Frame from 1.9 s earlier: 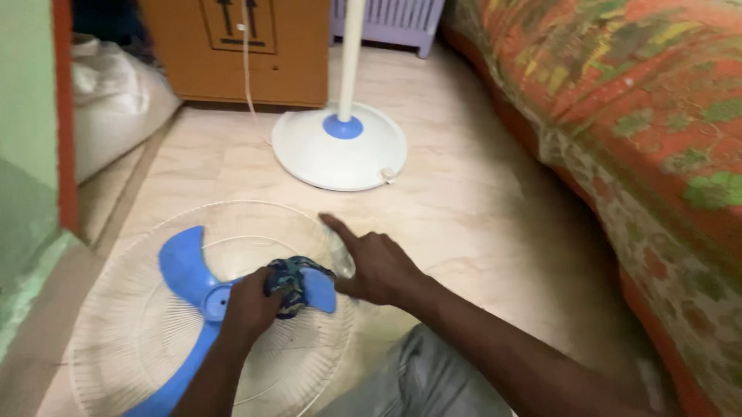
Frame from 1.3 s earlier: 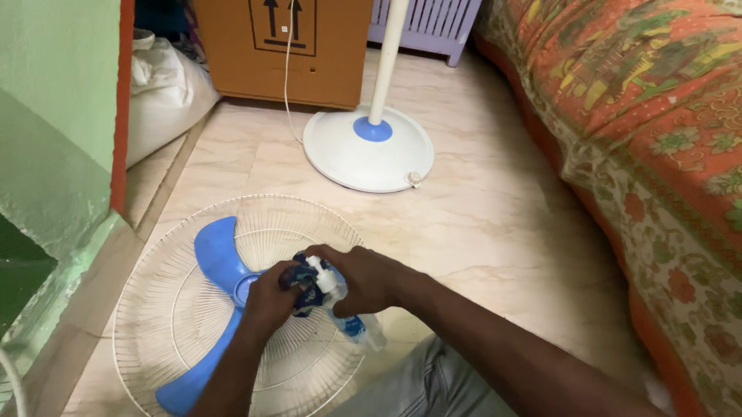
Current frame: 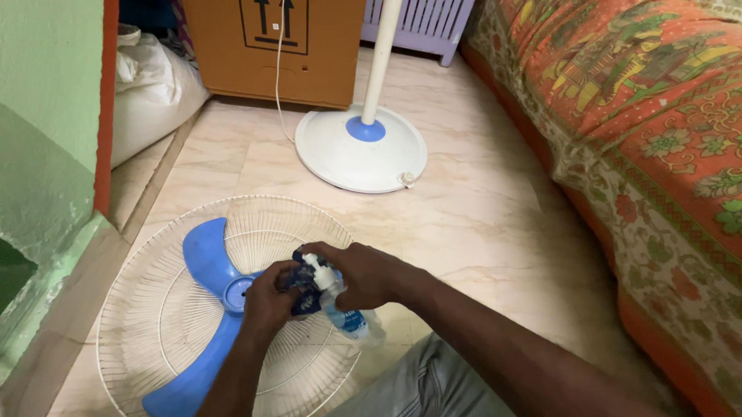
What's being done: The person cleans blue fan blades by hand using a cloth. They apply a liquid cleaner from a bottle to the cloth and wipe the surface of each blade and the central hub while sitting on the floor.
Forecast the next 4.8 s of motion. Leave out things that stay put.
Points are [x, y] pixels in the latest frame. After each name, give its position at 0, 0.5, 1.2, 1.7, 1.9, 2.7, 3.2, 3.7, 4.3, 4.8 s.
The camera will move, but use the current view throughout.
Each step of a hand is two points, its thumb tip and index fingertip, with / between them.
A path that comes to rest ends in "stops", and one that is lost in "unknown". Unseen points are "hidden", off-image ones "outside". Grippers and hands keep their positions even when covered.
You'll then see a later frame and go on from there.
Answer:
blue three-blade fan propeller: [241, 294] [241, 294] [241, 294] [243, 286] [243, 286] [238, 278] [238, 277] [238, 275] [246, 281] [243, 278]
dark blue-green patterned cloth: [301, 287] [310, 277] [301, 267] [314, 267] [306, 261] [319, 252] [326, 247] [326, 242] [299, 250] [294, 244]
clear pump bottle with blue label: [345, 308] [394, 248] [410, 254] stops
left hand: [302, 289]/[297, 265] [304, 289]/[296, 264] [293, 275]/[289, 264] [277, 289]/[259, 271] [273, 309]/[249, 265] [268, 295]/[243, 262] [270, 296]/[246, 264] stops
right hand: [343, 308]/[304, 253] [393, 262]/[404, 194] [378, 270]/[394, 246] [314, 280]/[310, 256] [287, 273]/[296, 256] [313, 266]/[316, 246] [312, 267]/[315, 258] [316, 256]/[327, 254] [286, 262]/[286, 251] [279, 265]/[277, 250]

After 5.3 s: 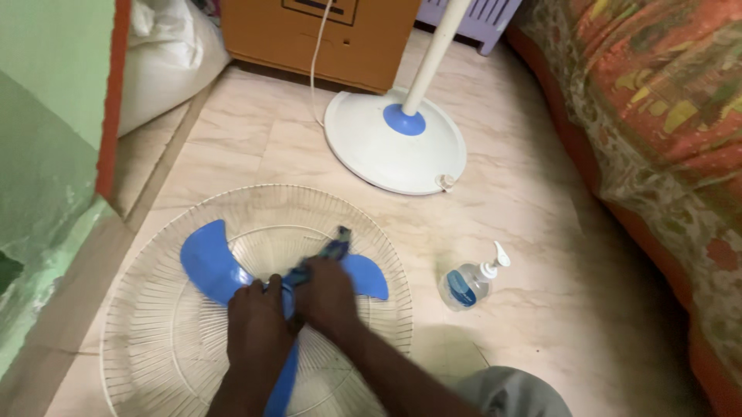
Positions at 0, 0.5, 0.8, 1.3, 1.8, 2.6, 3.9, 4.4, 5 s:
dark blue-green patterned cloth: [318, 259] [311, 262] [359, 250] [361, 248] [356, 248] [313, 267] [300, 274] [311, 268] [338, 263]
right hand: [315, 279]/[314, 273] [305, 279]/[306, 266] [349, 270]/[352, 261] [348, 268]/[349, 260] [348, 269]/[353, 267] [315, 303]/[310, 284] [308, 304]/[304, 278] [311, 301]/[307, 275] [349, 293]/[341, 273]

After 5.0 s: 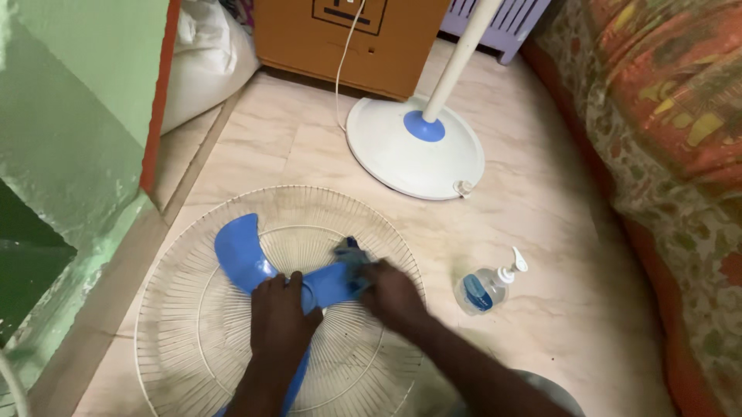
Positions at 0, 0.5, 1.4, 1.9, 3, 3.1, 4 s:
dark blue-green patterned cloth: [354, 264] [372, 261] [369, 265] [378, 256] [349, 358] [341, 372] [338, 265]
left hand: [317, 315]/[299, 274] [317, 313]/[296, 270] [318, 315]/[298, 271] [320, 313]/[300, 269] [322, 323]/[279, 268] [320, 328]/[284, 273] [325, 321]/[308, 268]
right hand: [363, 293]/[356, 274] [374, 289]/[373, 272] [372, 290]/[374, 272] [367, 279]/[374, 269] [337, 401]/[343, 368] [325, 405]/[333, 386] [333, 280]/[333, 258]

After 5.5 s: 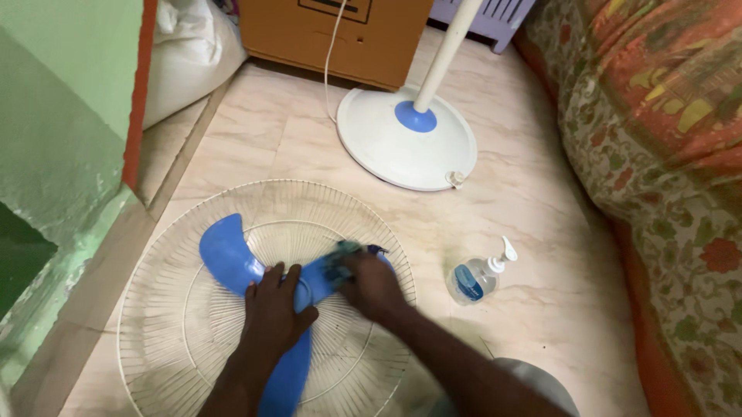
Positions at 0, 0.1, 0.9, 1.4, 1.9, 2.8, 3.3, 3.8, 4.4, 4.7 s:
dark blue-green patterned cloth: [344, 261] [376, 248] [335, 256] [344, 255] [367, 248] [355, 251] [374, 248] [373, 247] [328, 253] [371, 244]
right hand: [339, 285]/[334, 270] [358, 271]/[358, 260] [332, 278]/[333, 260] [344, 282]/[343, 267] [354, 269]/[354, 259] [355, 277]/[362, 266] [360, 274]/[366, 272] [361, 266]/[366, 269] [320, 267]/[326, 251] [371, 270]/[375, 259]

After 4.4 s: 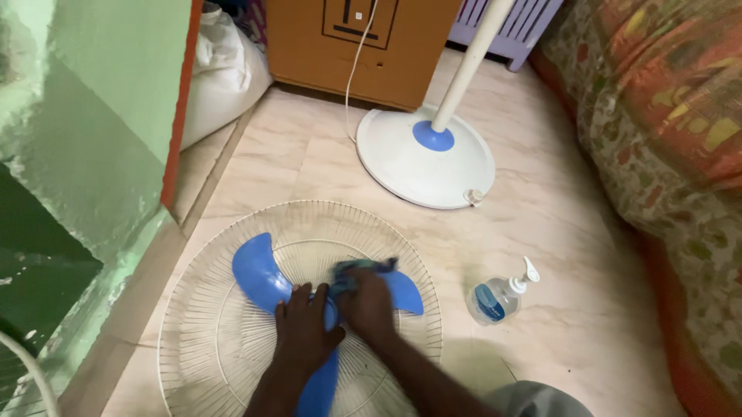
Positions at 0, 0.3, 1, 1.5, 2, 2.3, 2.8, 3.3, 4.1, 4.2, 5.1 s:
dark blue-green patterned cloth: [354, 275] [395, 266] [344, 286] [360, 278] [366, 380] [381, 296] [379, 290] [381, 285] [380, 294] [390, 288] [385, 286]
right hand: [346, 289]/[351, 273] [395, 292]/[399, 281] [349, 319]/[347, 296] [361, 319]/[363, 305] [367, 396]/[367, 378] [388, 302]/[392, 285] [381, 297]/[389, 280] [375, 291]/[385, 285] [387, 303]/[387, 284] [386, 296]/[390, 287] [376, 293]/[384, 284]

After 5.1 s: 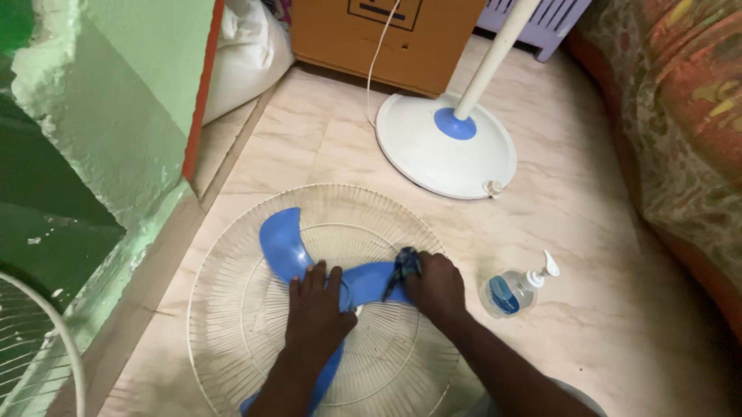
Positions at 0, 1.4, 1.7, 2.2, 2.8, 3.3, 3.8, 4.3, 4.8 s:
blue three-blade fan propeller: [332, 293] [332, 292] [333, 309] [334, 296] stops
dark blue-green patterned cloth: [405, 268] [396, 269] [367, 302] [388, 295] [393, 238] [394, 234] [386, 239] [358, 251] [351, 274]
left hand: [351, 316]/[338, 265] [352, 314]/[339, 265] [342, 336]/[352, 283] [360, 316]/[325, 259] [356, 319]/[331, 264] [353, 319]/[331, 269] [358, 318]/[334, 263] stops
right hand: [396, 274]/[403, 266] [400, 281]/[405, 277] [374, 319]/[381, 303] [392, 297]/[396, 288] [399, 260]/[396, 250] [394, 250]/[398, 243] [384, 256]/[386, 245] [366, 266]/[368, 256] [364, 290]/[359, 270]

